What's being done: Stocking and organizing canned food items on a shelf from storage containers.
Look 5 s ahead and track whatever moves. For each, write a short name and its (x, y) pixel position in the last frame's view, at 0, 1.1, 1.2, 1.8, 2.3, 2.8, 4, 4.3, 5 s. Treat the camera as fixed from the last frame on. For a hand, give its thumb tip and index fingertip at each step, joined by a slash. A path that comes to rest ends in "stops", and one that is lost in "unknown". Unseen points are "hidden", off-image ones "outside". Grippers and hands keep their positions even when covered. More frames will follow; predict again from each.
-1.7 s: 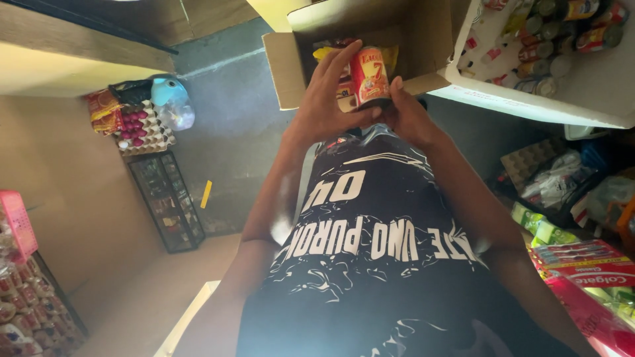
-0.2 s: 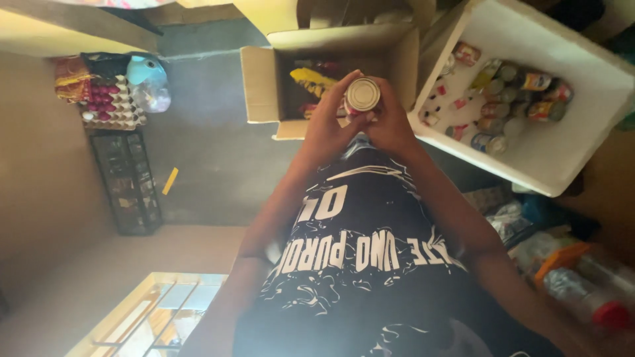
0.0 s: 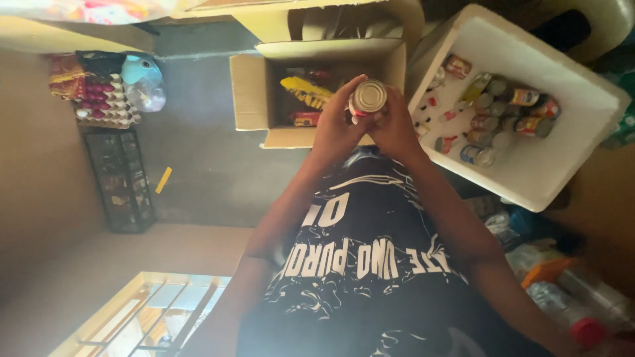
orange Lucky 7 can: hidden hidden hidden hidden hidden hidden (448, 141) (432, 178) (330, 171)
left hand: (376, 118)/(362, 76) outside outside (395, 97)/(393, 87) (464, 113)/(463, 111) (473, 116)/(469, 115) (445, 126)/(447, 130) (445, 155)/(447, 153) (336, 186)/(331, 157)

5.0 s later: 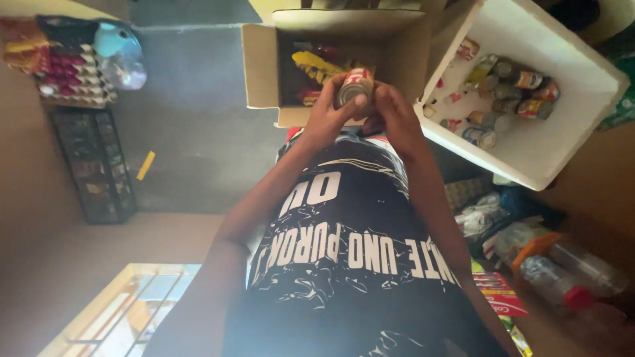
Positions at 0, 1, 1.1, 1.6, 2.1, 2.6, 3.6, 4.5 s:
orange Lucky 7 can: (355, 88) (340, 83) (329, 76) (338, 85) (364, 94) (355, 98) (351, 91) (351, 90)
left hand: (363, 101)/(355, 77) (337, 95)/(337, 60) (328, 84)/(334, 58) (311, 65)/(356, 101) (327, 75)/(341, 101) (353, 122)/(355, 77) (336, 86)/(354, 94) (327, 80)/(357, 88)
right hand: (387, 88)/(367, 86) (374, 87)/(352, 84) (374, 88)/(354, 81) (338, 122)/(357, 68) (387, 86)/(365, 82) (379, 88)/(357, 89) (338, 129)/(365, 66) (337, 121)/(379, 66)

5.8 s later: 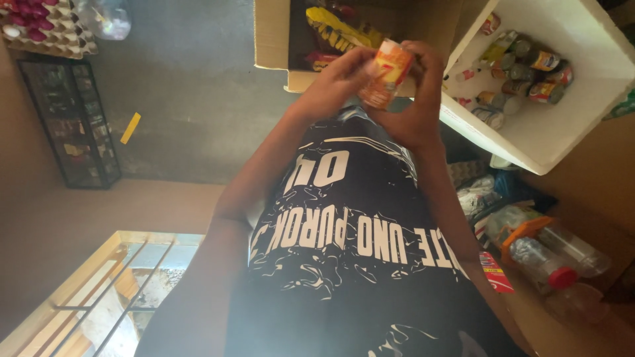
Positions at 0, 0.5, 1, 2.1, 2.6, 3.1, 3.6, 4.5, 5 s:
orange Lucky 7 can: (386, 74) (406, 67) (382, 75) (395, 88) (412, 58) (440, 25) outside outside outside
left hand: (375, 75)/(380, 57) (360, 51)/(379, 65) (382, 90)/(381, 66) (383, 104)/(391, 69) (414, 89)/(407, 36) (447, 53)/outside outside outside outside
right hand: (366, 103)/(413, 51) (404, 84)/(407, 58) (361, 103)/(407, 48) (366, 108)/(420, 59) (388, 83)/(442, 35) (423, 59)/outside outside outside outside

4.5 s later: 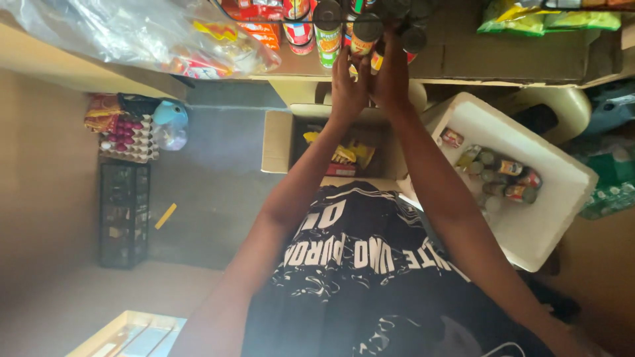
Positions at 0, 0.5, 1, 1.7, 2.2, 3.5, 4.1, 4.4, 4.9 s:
orange Lucky 7 can: (364, 36) (359, 31) (357, 33) (364, 57) hidden hidden hidden hidden hidden
green Fresca tuna can: hidden hidden hidden hidden hidden hidden (480, 187) (432, 188) (359, 185)
left hand: (366, 61)/(346, 44) (358, 56)/(340, 33) (359, 55)/(340, 29) (371, 79)/(347, 52) (376, 164)/(378, 150) (493, 167)/(488, 162) (486, 197)/(496, 175) (430, 198)/(429, 176) (349, 189)/(358, 177)
right hand: (355, 58)/(387, 24) (353, 51)/(375, 23) (356, 52)/(380, 23) (367, 73)/(398, 46) (395, 150)/(402, 142) (487, 164)/(505, 161) (481, 191)/(491, 185) (445, 183)/(444, 178) (367, 182)/(369, 166)

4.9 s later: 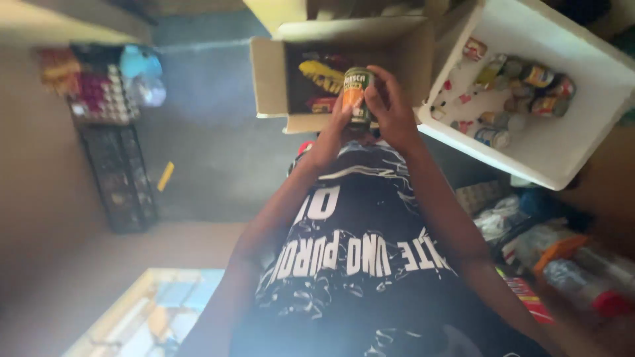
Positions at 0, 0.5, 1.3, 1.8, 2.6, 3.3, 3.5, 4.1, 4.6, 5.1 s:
green Fresca tuna can: (357, 96) (321, 101) (326, 102) (322, 99) (328, 113) (328, 104) (326, 103) (328, 109) (347, 105) (368, 105)
left hand: (343, 102)/(355, 87) (304, 108)/(325, 98) (313, 110)/(320, 97) (320, 113)/(323, 97) (327, 126)/(333, 111) (327, 119)/(326, 95) (334, 120)/(324, 92) (329, 121)/(327, 96) (349, 118)/(340, 87) (354, 110)/(359, 92)
right hand: (369, 89)/(371, 67) (312, 134)/(326, 73) (311, 136)/(324, 73) (319, 133)/(332, 74) (323, 145)/(337, 87) (321, 134)/(339, 82) (323, 130)/(339, 82) (320, 139)/(340, 82) (337, 130)/(364, 83) (357, 138)/(394, 80)

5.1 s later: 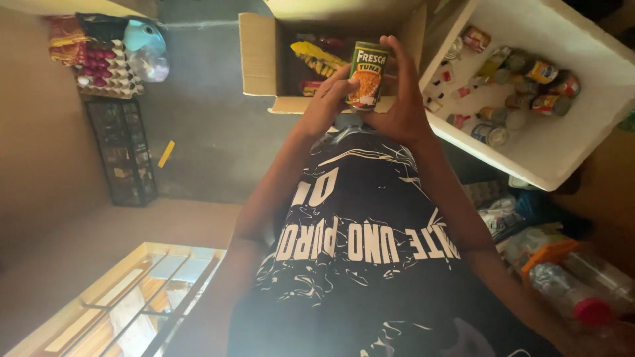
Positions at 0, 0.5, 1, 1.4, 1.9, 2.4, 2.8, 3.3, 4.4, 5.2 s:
green Fresca tuna can: (366, 75) (390, 65) (399, 66) (402, 66) (415, 65) (425, 60) (425, 65) (426, 67) (422, 73) (429, 76)
left hand: (351, 81)/(358, 64) (392, 87)/(386, 72) (384, 81)/(392, 68) (405, 91)/(388, 61) (387, 73)/(403, 72) (423, 87)/(409, 56) (410, 84)/(413, 65) (431, 93)/(407, 57) (414, 85)/(414, 63) (435, 98)/(414, 59)
right hand: (353, 110)/(393, 43) (376, 98)/(422, 40) (384, 106)/(431, 36) (387, 97)/(437, 42) (393, 109)/(454, 37) (401, 99)/(466, 35) (399, 108)/(464, 36) (404, 99)/(463, 45) (401, 108)/(462, 45) (402, 111)/(461, 51)

